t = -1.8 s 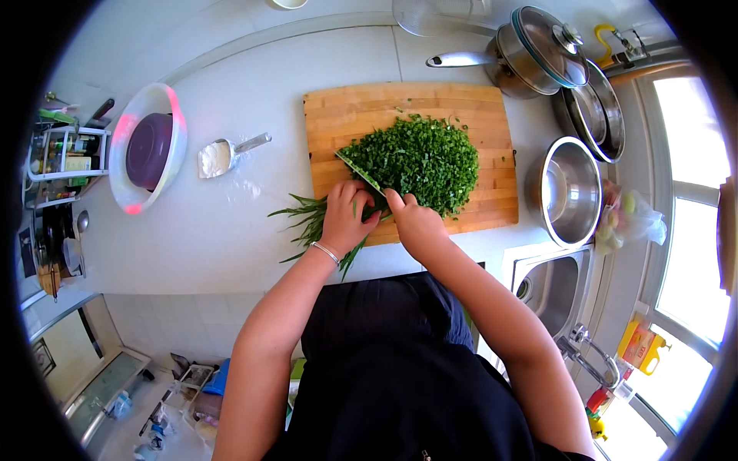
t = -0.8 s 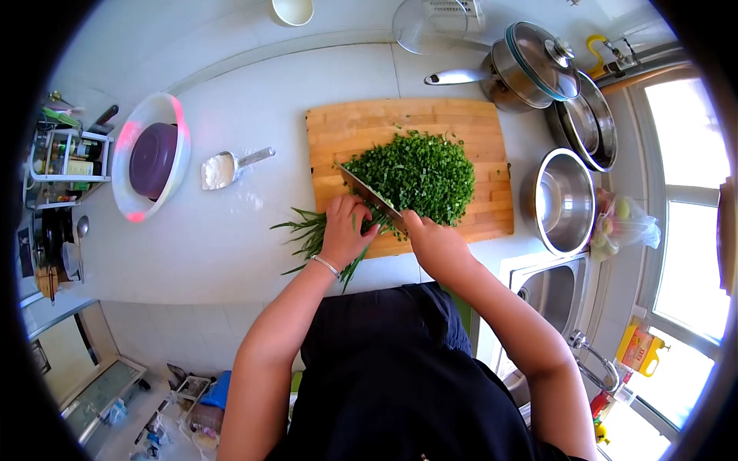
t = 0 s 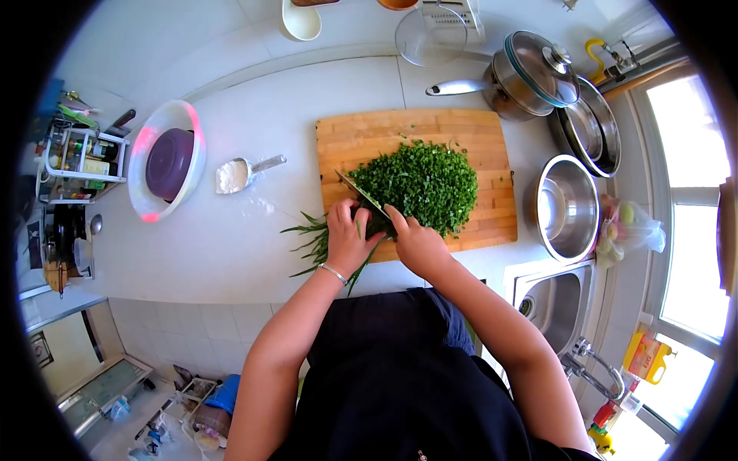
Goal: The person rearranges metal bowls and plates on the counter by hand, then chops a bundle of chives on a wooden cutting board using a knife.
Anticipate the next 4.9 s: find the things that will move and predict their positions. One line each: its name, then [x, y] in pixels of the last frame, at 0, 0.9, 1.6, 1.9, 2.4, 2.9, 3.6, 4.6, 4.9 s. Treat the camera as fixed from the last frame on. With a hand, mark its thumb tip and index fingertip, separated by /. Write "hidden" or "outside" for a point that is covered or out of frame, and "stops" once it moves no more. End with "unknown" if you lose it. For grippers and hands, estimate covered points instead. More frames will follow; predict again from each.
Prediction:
steel kitchen cleaver: [368, 198] [369, 196] [388, 189] [389, 190] [399, 182] [404, 183] [406, 187] [392, 191] [382, 195]
bunch of green chives: [334, 237] [342, 238] [351, 236] [348, 234] [345, 238] [345, 226] [354, 224] stops
left hand: [378, 233]/[366, 218] [377, 237]/[376, 228] [387, 237]/[385, 226] [383, 234]/[378, 226] [380, 236]/[376, 226] [368, 214]/[368, 207] [367, 223]/[356, 199] [372, 224]/[351, 192] [376, 225]/[362, 201]
right hand: [402, 237]/[392, 209] [406, 235]/[396, 210] [424, 228]/[417, 205] [427, 231]/[420, 209] [439, 220]/[430, 199] [439, 221]/[430, 197] [439, 224]/[432, 199] [426, 232]/[423, 204] [417, 230]/[410, 206]

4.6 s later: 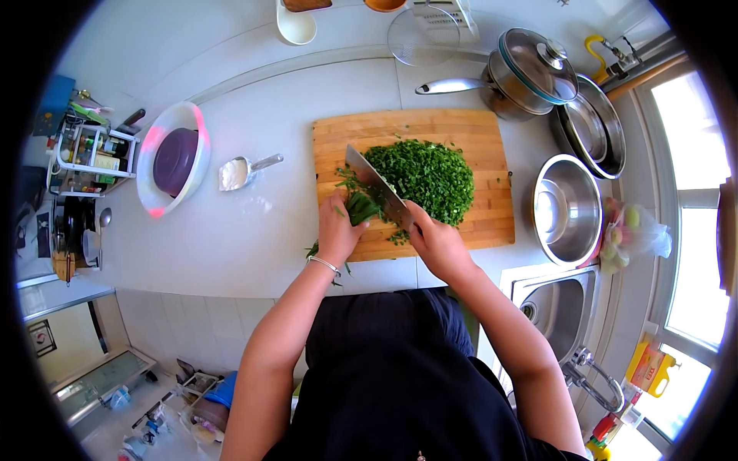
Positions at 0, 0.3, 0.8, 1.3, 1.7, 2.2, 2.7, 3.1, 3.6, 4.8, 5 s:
steel kitchen cleaver: [379, 188] [371, 192] [367, 189] [371, 191] [367, 184] [358, 197] [367, 198] [365, 194] [363, 201] [367, 208] [359, 205]
bunch of green chives: [346, 222] [346, 224] [344, 229] [343, 228] [343, 227] [341, 230] [343, 232] [343, 231] [341, 233] stops
left hand: [364, 222]/[343, 190] [368, 224]/[355, 199] [367, 222]/[363, 217] [366, 219]/[361, 214] [367, 220]/[362, 214] [366, 220]/[362, 215] stops
right hand: [414, 229]/[411, 202] [405, 228]/[399, 203] [406, 226]/[399, 203] [413, 227]/[402, 207] [404, 223]/[397, 203] [402, 233]/[389, 212] [410, 235]/[402, 217] [406, 231]/[399, 214] [398, 232]/[391, 216] [408, 239]/[403, 227] [395, 235]/[391, 222]

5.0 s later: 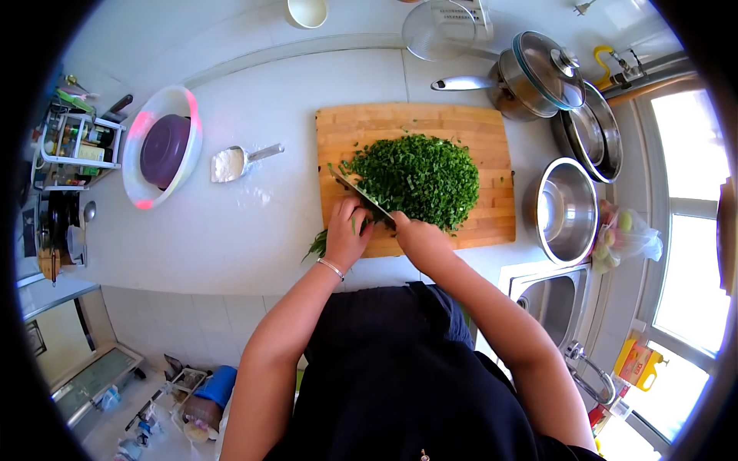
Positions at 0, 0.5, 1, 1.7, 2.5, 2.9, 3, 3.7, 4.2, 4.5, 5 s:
steel kitchen cleaver: [367, 201] [372, 205] [370, 205] [370, 210] [361, 211] [389, 193] [387, 204] [381, 208] [377, 207] [368, 196] [364, 197]
right hand: [403, 233]/[399, 220] [409, 238]/[406, 225] [414, 239]/[410, 227] [414, 241]/[412, 231] [399, 240]/[395, 231] [423, 227]/[422, 217] [427, 236]/[426, 226] [421, 241]/[419, 232] [419, 243]/[417, 232] [405, 233]/[403, 223] [399, 234]/[399, 223]

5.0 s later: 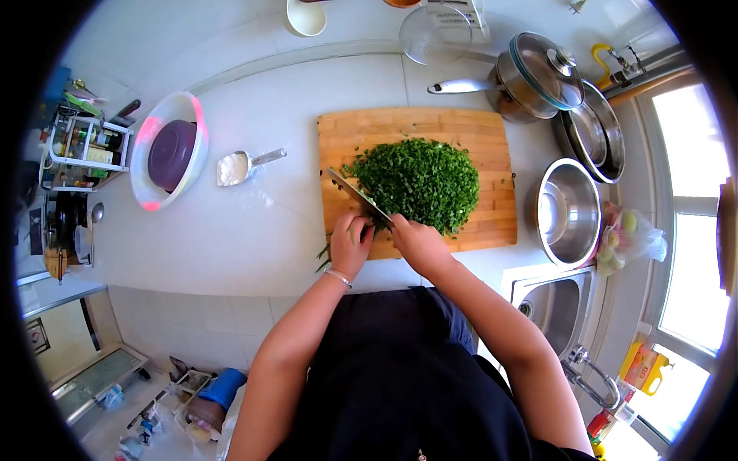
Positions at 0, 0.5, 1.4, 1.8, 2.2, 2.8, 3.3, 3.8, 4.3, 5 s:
steel kitchen cleaver: [363, 199] [359, 202] [382, 201] [387, 197] [380, 209] [370, 202] [364, 205] [379, 199] [367, 205] [369, 208]
bunch of green chives: [346, 242] [345, 241] [355, 237] [361, 234] [360, 235] [355, 240] [353, 241] [354, 238] stops
right hand: [398, 236]/[398, 226] [396, 236]/[395, 228] [418, 233]/[420, 224] [425, 233]/[425, 225] [414, 241]/[416, 234] [403, 235]/[406, 229] [399, 234]/[399, 227] [409, 233]/[411, 226] [403, 240]/[403, 231] [408, 242]/[408, 235]

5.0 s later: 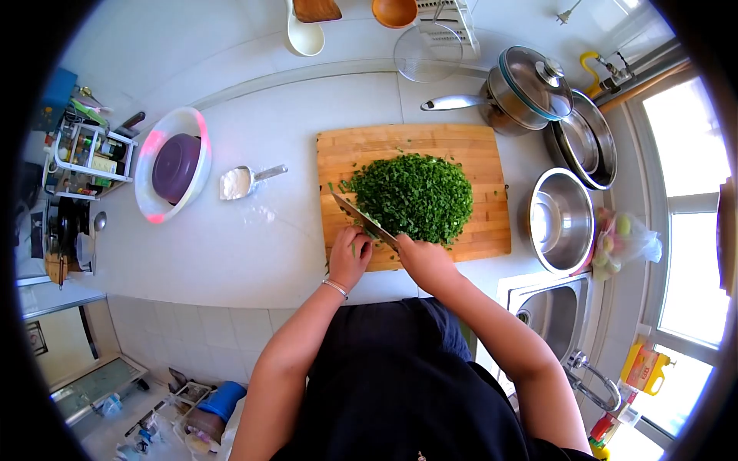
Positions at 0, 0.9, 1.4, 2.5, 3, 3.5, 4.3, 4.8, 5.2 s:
steel kitchen cleaver: [367, 221] [363, 230] [374, 214] [367, 228] [359, 229] [352, 228] [374, 216] [359, 221] [354, 228]
left hand: [369, 245]/[368, 242] [365, 247]/[364, 244] [374, 242]/[372, 238] [369, 248]/[365, 245] [366, 253]/[362, 249] [363, 255]/[360, 251] [370, 242]/[367, 236] [363, 249]/[360, 245] [359, 257]/[355, 253]
right hand: [404, 253]/[404, 247] [400, 257]/[398, 251] [406, 245]/[410, 240] [397, 251]/[400, 248] [393, 255]/[392, 251] [386, 257]/[387, 250] [403, 246]/[407, 242] [391, 251]/[392, 246] [381, 254]/[386, 250]

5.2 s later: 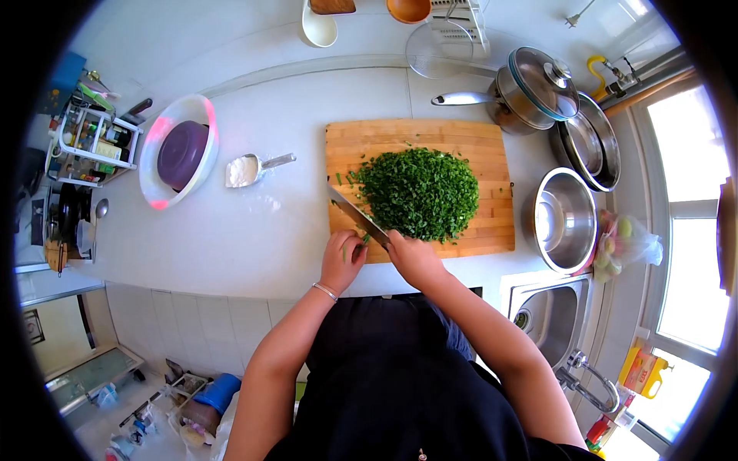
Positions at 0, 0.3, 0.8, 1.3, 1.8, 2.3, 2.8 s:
steel kitchen cleaver: [361, 218] [352, 216] [350, 233] [380, 204] [351, 222] [361, 207] [375, 194]
bunch of green chives: [360, 244] [355, 248] [345, 256] [365, 228] hidden hidden hidden
left hand: [365, 248]/[361, 244] [357, 250]/[356, 245] [349, 257]/[347, 250] [368, 234]/[367, 230] [336, 247]/[341, 242] [355, 228]/[352, 222] [377, 199]/[385, 203]
right hand: [388, 245]/[392, 241] [383, 247]/[386, 244] [380, 257]/[386, 253] [405, 236]/[411, 233] [383, 246]/[387, 244] [389, 240]/[392, 233] [421, 197]/[424, 195]

